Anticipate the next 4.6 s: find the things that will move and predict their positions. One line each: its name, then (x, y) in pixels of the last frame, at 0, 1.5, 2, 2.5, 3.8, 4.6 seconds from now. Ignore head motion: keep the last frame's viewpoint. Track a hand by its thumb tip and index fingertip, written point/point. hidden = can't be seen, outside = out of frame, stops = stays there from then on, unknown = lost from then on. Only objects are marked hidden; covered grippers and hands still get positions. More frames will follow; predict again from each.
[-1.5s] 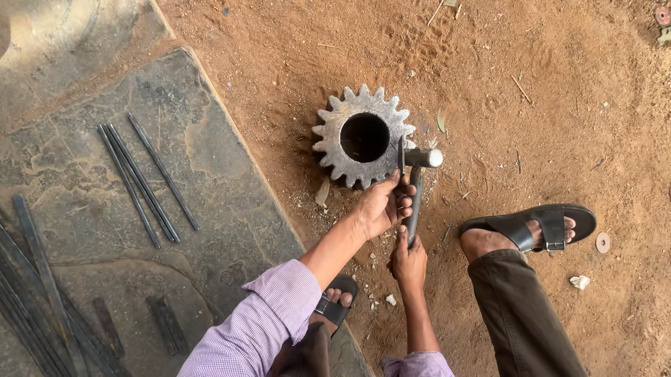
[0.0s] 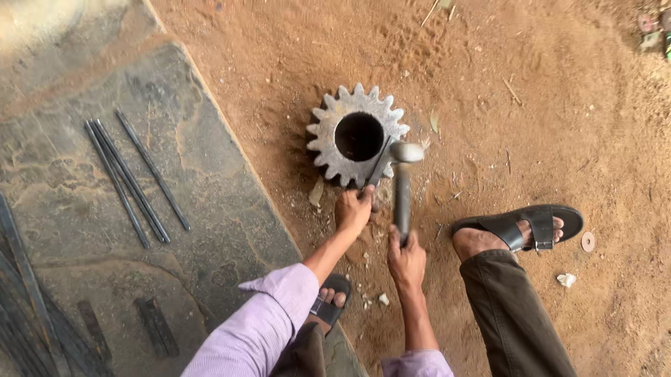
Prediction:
short-handled sledge hammer: (403, 186) (403, 186) (404, 188) (406, 188) (412, 185) (422, 177)
short flat metal strip: (377, 168) (382, 161) (390, 162) (390, 165) (380, 164) (382, 164)
left hand: (370, 188)/(371, 200) (381, 173)/(377, 183) (385, 163)/(399, 171) (385, 165)/(399, 172) (369, 185)/(368, 201) (374, 182)/(369, 198)
right hand: (393, 227)/(403, 245) (392, 226)/(395, 239) (395, 226)/(395, 244) (395, 226)/(395, 242) (400, 228)/(400, 240) (409, 224)/(409, 240)

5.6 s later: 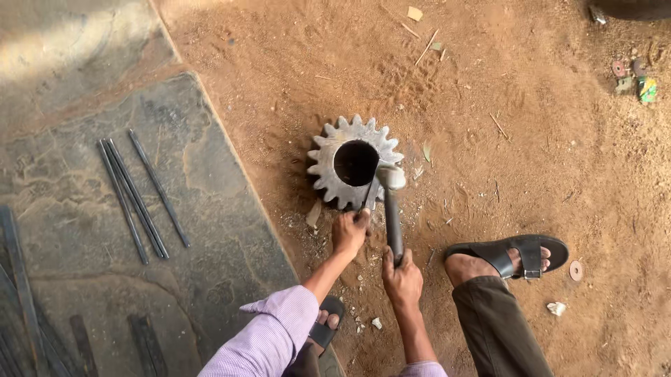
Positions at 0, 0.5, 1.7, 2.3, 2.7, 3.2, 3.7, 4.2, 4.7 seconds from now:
short-handled sledge hammer: (392, 207) (395, 213) (399, 216) (435, 224) (421, 216) (405, 222) (403, 225) (403, 224) (419, 225)
short flat metal strip: (372, 191) (375, 187) (374, 183) (380, 183) (380, 183) (379, 184) (394, 184) (389, 185) (381, 182)
left hand: (367, 205)/(360, 216) (368, 205)/(359, 216) (351, 203)/(350, 201) (365, 214)/(362, 205) (357, 216)/(363, 205) (363, 207)/(363, 203) (400, 199)/(393, 204) (386, 201)/(380, 206) (364, 218)/(364, 203)
right hand: (388, 247)/(399, 259) (387, 253)/(391, 265) (389, 254)/(387, 270) (405, 273)/(403, 273) (402, 261)/(399, 271) (396, 260)/(394, 276) (393, 262)/(391, 280) (394, 264)/(394, 278) (399, 270)/(397, 278)

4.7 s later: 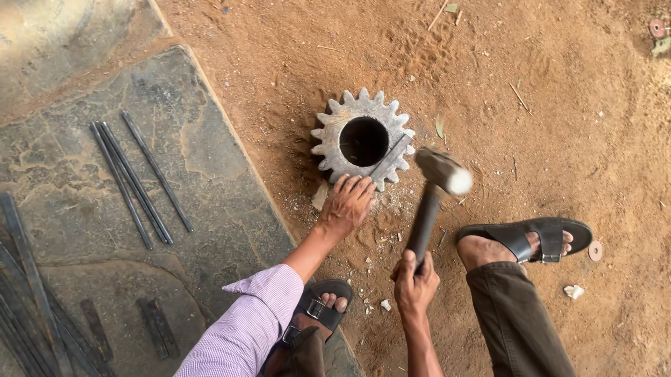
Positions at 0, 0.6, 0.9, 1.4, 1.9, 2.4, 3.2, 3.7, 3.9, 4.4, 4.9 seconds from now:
short-handled sledge hammer: (429, 205) (404, 201) (404, 201) (409, 213) (406, 204) (440, 198) (408, 197) (405, 212) (408, 216) (410, 221) (457, 202)
short flat metal strip: (389, 160) (387, 161) (387, 164) (407, 152) (380, 171) (379, 176) (376, 178) (401, 167) (404, 164) (406, 164) (384, 175)
left hand: (372, 199)/(372, 183) (368, 186)/(372, 174) (376, 181)/(371, 183) (415, 173)/(411, 150) (361, 199)/(365, 186) (361, 193)/(359, 205) (364, 196)/(352, 195) (396, 177)/(409, 189) (400, 173)/(413, 184) (401, 173)/(414, 186) (371, 199)/(371, 212)
right hand: (408, 252)/(405, 259) (396, 243)/(404, 256) (395, 242)/(399, 256) (397, 243)/(400, 258) (395, 243)/(394, 255) (417, 248)/(412, 254) (395, 238)/(406, 248) (393, 242)/(394, 258) (395, 244)/(396, 262) (397, 244)/(394, 258) (425, 255)/(419, 254)

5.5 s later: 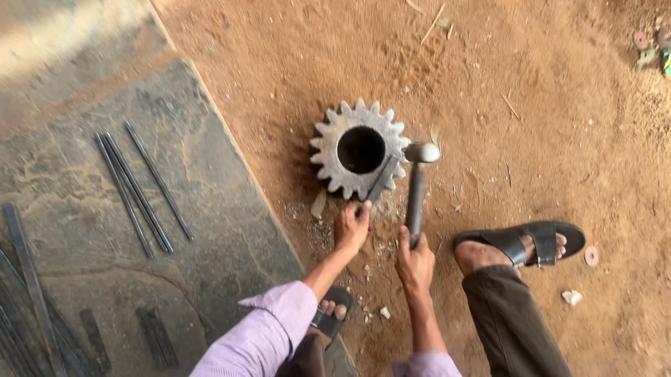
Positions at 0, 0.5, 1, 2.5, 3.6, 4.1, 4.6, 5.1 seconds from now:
short-handled sledge hammer: (416, 187) (410, 218) (412, 210) (411, 203) (399, 222) stops
short flat metal strip: (382, 181) (399, 168) (397, 168) (369, 167) (397, 168) (397, 166) stops
left hand: (369, 202)/(362, 213) (400, 179)/(412, 187) (393, 169)/(405, 191) (358, 174)/(353, 177) (382, 165)/(403, 187) (382, 160)/(409, 182) (403, 177)/(413, 183) (402, 175)/(413, 180)
right hand: (403, 229)/(406, 245) (397, 245)/(397, 264) (400, 248)/(399, 262) (395, 244)/(404, 248) (386, 257)/(390, 265) stops

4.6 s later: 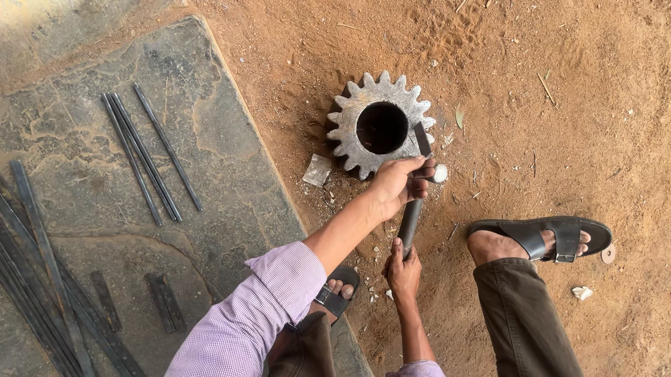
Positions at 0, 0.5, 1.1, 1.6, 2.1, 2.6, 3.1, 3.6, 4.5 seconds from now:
short-handled sledge hammer: (414, 205) (415, 206) (432, 202) (441, 192) (423, 172) (434, 171) (415, 182) (412, 183) (423, 178)
short flat metal strip: (424, 147) (422, 145) (393, 170) (393, 168) (244, 238) (107, 302) stops
thin dark metal rod: (168, 147) (168, 147) (168, 147) (168, 147) (168, 147) (168, 147) (245, 188) (385, 167) (427, 180)
left hand: (421, 159)/(431, 166) (421, 157)/(432, 162) (367, 197)/(384, 202) (376, 188)/(378, 203) (274, 217)/(286, 219) (208, 210)/(200, 216) (260, 206)/(263, 203) (352, 197)/(354, 206) (426, 192)/(450, 201)
right hand: (397, 240)/(394, 251) (398, 240)/(395, 251) (413, 243)/(406, 255) (414, 231)/(419, 238) (407, 214)/(417, 223) (417, 210)/(422, 227) (399, 223)/(399, 239) (396, 223)/(393, 241) (406, 239)/(401, 245)

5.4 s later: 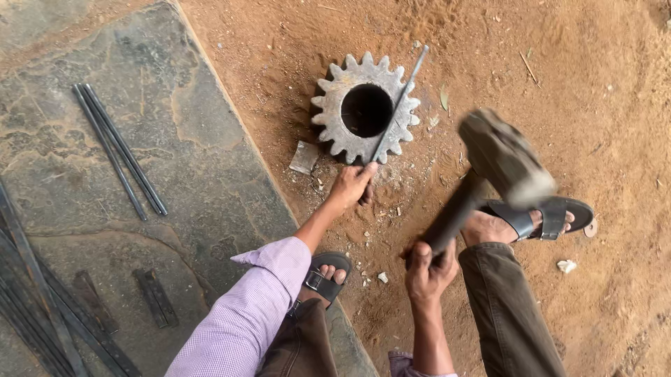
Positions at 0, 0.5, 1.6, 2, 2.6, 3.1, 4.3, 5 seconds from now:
short-handled sledge hammer: (472, 191) (462, 173) (390, 178) (394, 175) (485, 185) (482, 171) (401, 172) (410, 167)
thin dark metal rod: (398, 108) (400, 121) (423, 138) (416, 138) (400, 118) (387, 143) (387, 154) (410, 144)
left hand: (374, 163)/(371, 185) (374, 170)/(365, 194) (423, 173)/(444, 190) (414, 180)/(431, 197) (372, 169)/(366, 186) (357, 190)/(350, 207) (365, 203)/(375, 220) (419, 176)/(450, 186)
right hand: (421, 247)/(421, 240) (419, 230)/(417, 232) (383, 236)/(395, 243) (389, 233)/(387, 247) (436, 227)/(429, 222) (431, 221)/(425, 221) (393, 215)/(396, 227) (387, 224)/(401, 208)

